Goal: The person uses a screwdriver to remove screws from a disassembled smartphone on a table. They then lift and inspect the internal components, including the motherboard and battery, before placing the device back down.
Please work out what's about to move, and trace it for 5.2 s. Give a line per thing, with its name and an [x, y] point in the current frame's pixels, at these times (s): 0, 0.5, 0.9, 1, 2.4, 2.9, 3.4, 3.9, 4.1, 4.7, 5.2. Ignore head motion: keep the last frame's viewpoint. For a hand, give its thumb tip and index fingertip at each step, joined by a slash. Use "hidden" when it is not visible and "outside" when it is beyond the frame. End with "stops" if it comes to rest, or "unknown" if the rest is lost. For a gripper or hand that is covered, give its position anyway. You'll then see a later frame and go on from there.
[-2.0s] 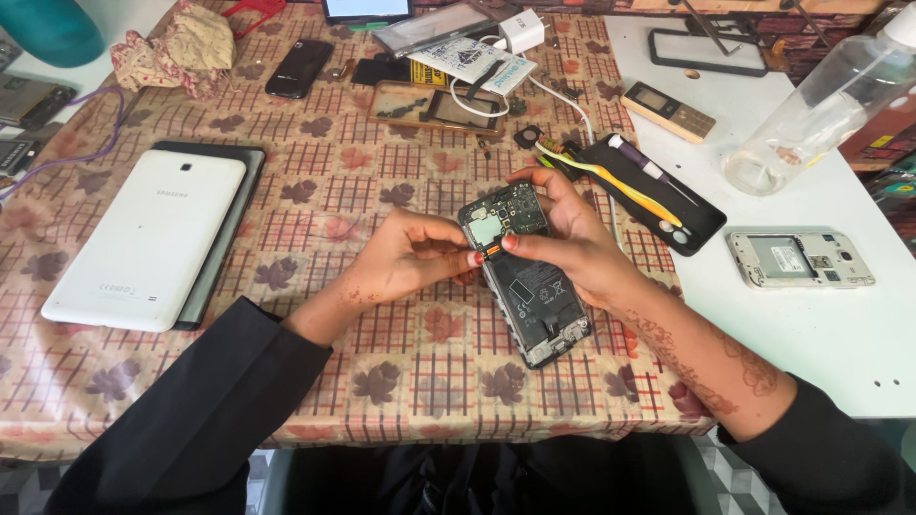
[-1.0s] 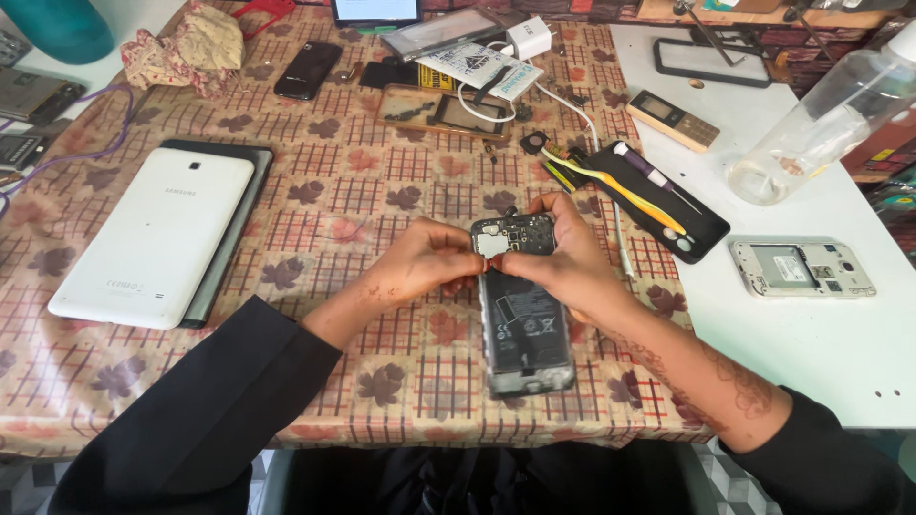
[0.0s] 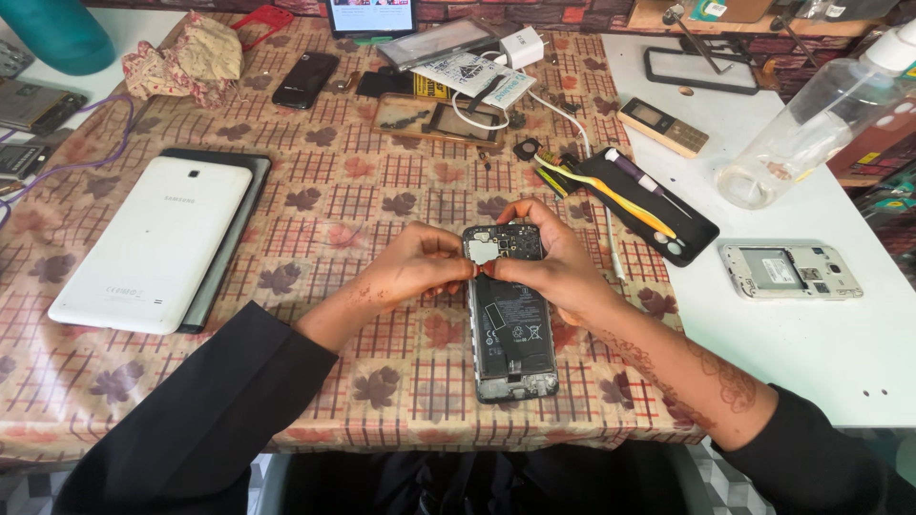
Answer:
left hand: [471, 269]/[475, 271] [474, 275]/[474, 275] [469, 272]/[463, 280] [469, 271]/[465, 280] [475, 302]/[484, 275] [474, 296]/[490, 269] [467, 276]/[473, 273] [480, 279]/[464, 287] [475, 278]/[471, 284] [480, 274]/[464, 285] [482, 261]/[473, 276]
right hand: [496, 270]/[501, 224] [495, 266]/[501, 225] [486, 302]/[489, 229] [484, 298]/[489, 229] [488, 273]/[498, 225] [489, 272]/[499, 223] [490, 279]/[495, 230] [493, 276]/[502, 237] [494, 275]/[500, 235] [492, 272]/[499, 237] [492, 266]/[500, 231]

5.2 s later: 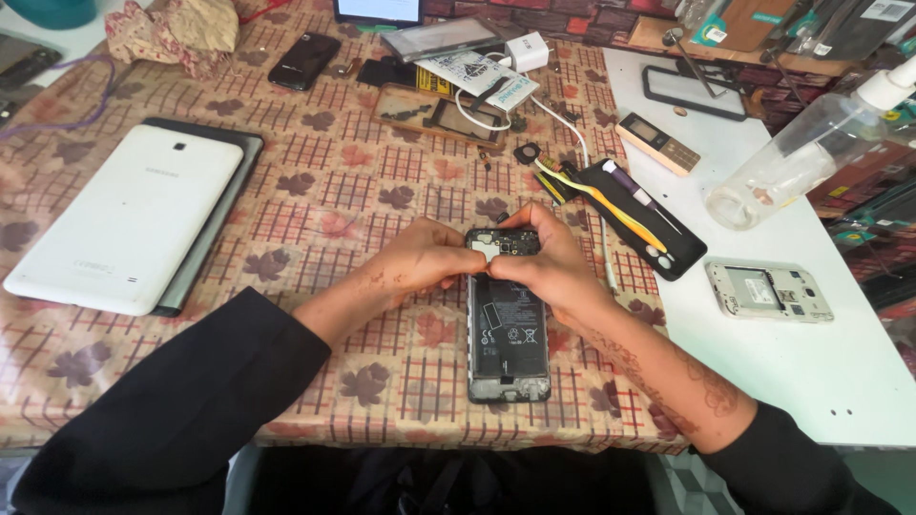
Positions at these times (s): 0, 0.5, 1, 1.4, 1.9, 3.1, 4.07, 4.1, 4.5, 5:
disassembled black smartphone: [507, 315] [507, 312] [504, 315] [503, 316] [505, 315] [501, 308] [468, 302] stops
silver precision screwdriver: hidden hidden hidden hidden hidden hidden [530, 223] [530, 224] [526, 216] [556, 186]
left hand: [484, 260]/[473, 275] [477, 258]/[470, 276] [472, 255]/[464, 279] [469, 264]/[462, 279] [469, 265]/[460, 279] [470, 262]/[453, 280] [454, 248]/[429, 267] [453, 249]/[427, 269] [444, 258]/[414, 271] [446, 227]/[417, 243]
right hand: [494, 266]/[503, 231] [502, 242]/[497, 225] [483, 285]/[484, 231] [486, 273]/[484, 229] [491, 270]/[486, 228] [486, 264]/[479, 226] [516, 227]/[515, 200] [517, 231]/[516, 204] [532, 236]/[517, 190] [555, 182]/[564, 134]

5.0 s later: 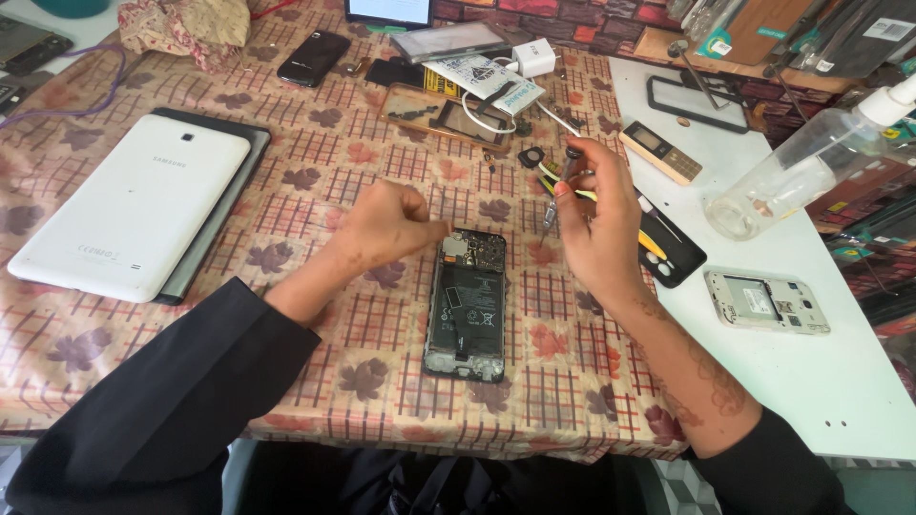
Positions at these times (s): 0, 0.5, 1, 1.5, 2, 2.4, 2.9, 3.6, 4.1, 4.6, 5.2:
silver precision screwdriver: [561, 189] [572, 177] [551, 180] [543, 184] [524, 185] [528, 185] [526, 196] [526, 191] stops
left hand: [449, 226]/[419, 241] [473, 333]/[482, 212] [471, 327]/[481, 214] [473, 319]/[480, 216] [470, 321]/[484, 233] [471, 317]/[484, 247] stops
right hand: [560, 185]/[571, 138] [545, 207]/[609, 133] [521, 214]/[582, 141] [516, 218]/[571, 140] [514, 212]/[538, 153] [508, 218]/[547, 154] [521, 208]/[542, 148] [511, 213]/[544, 147] [508, 215]/[548, 150] [513, 211]/[546, 147] [521, 202]/[561, 135]

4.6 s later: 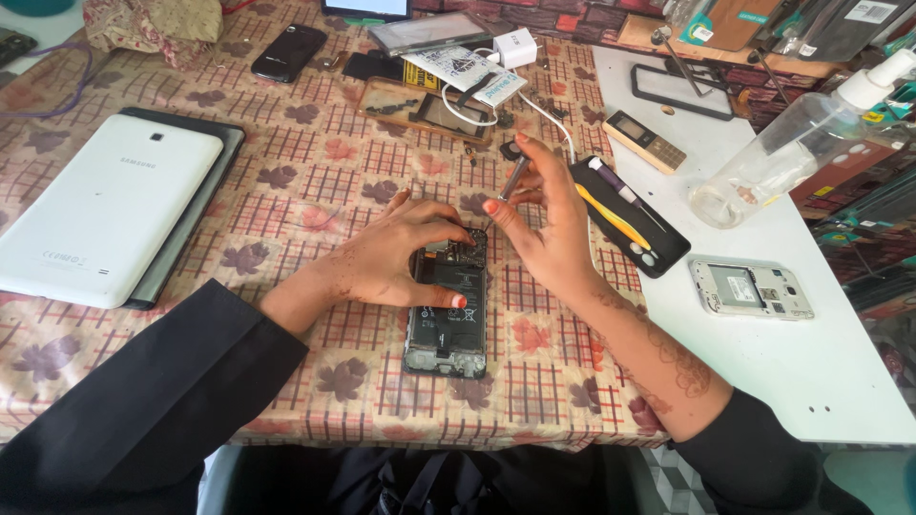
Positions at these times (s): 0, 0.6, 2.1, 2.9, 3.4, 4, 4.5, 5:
left hand: [455, 312]/[464, 246] [454, 311]/[464, 246] [464, 280]/[468, 242] [463, 281]/[468, 243] [461, 280]/[467, 243] [461, 279]/[467, 241] [461, 260]/[456, 212] [440, 254]/[425, 245]
right hand: [493, 205]/[523, 139] [499, 196]/[537, 126] [520, 198]/[539, 139] [497, 209]/[518, 148] [501, 203]/[529, 137] [504, 201]/[523, 142] [511, 202]/[552, 135] [508, 205]/[553, 143]

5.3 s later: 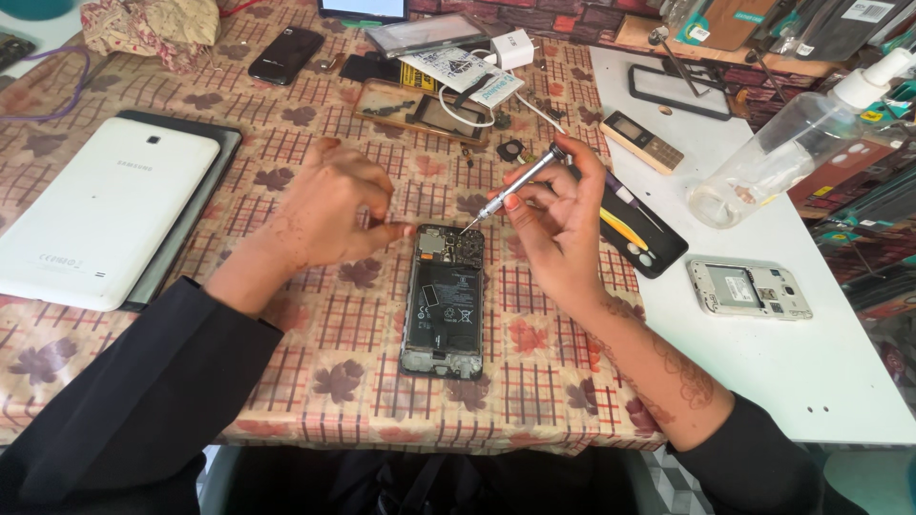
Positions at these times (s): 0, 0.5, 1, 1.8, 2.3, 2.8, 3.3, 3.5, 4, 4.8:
silver precision screwdriver: [518, 185] [512, 185] [482, 187] [459, 167] [428, 199] [410, 239] [431, 214] [448, 192] [455, 179] [455, 167]
black tablet: [362, 10] [362, 10] [362, 10] [362, 10] outside outside outside outside [128, 128] [112, 120]
left hand: [406, 234]/[370, 227] [406, 224]/[401, 199] [426, 303]/[419, 224] [296, 84]/[289, 53] outside outside outside [236, 13]/outside [241, 151]/[206, 128] [420, 277]/[427, 211]
right hand: [510, 200]/[557, 141] [502, 205]/[550, 142] [470, 232]/[498, 142] [436, 210]/[488, 126] [409, 247]/[457, 158] [392, 289]/[435, 195] [412, 258]/[461, 169] [428, 237]/[477, 150] [437, 219]/[482, 138] [435, 206]/[482, 126]

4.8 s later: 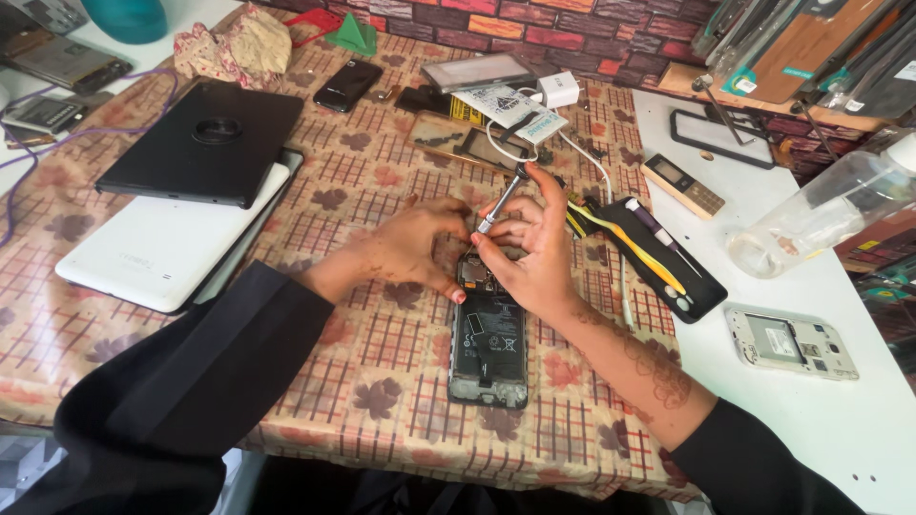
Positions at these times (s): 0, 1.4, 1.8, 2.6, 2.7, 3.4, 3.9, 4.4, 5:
silver precision screwdriver: [501, 202] [496, 216] [490, 219] [503, 225] [494, 231] [490, 233] [469, 248] [482, 236] [489, 233]
left hand: [458, 305]/[469, 240] [459, 278]/[465, 257] [464, 267]/[463, 256] [427, 257]/[429, 240] [416, 267]/[412, 254] [441, 278]/[438, 249] [451, 334]/[484, 256] [454, 336]/[486, 247] [455, 338]/[488, 256]
right hand: [479, 238]/[530, 166] [490, 230]/[523, 170] [481, 236]/[510, 181] [496, 238]/[530, 171] [487, 248]/[511, 180] [481, 251]/[504, 190] [463, 266]/[470, 215] [475, 258]/[495, 193] [475, 265]/[504, 198]

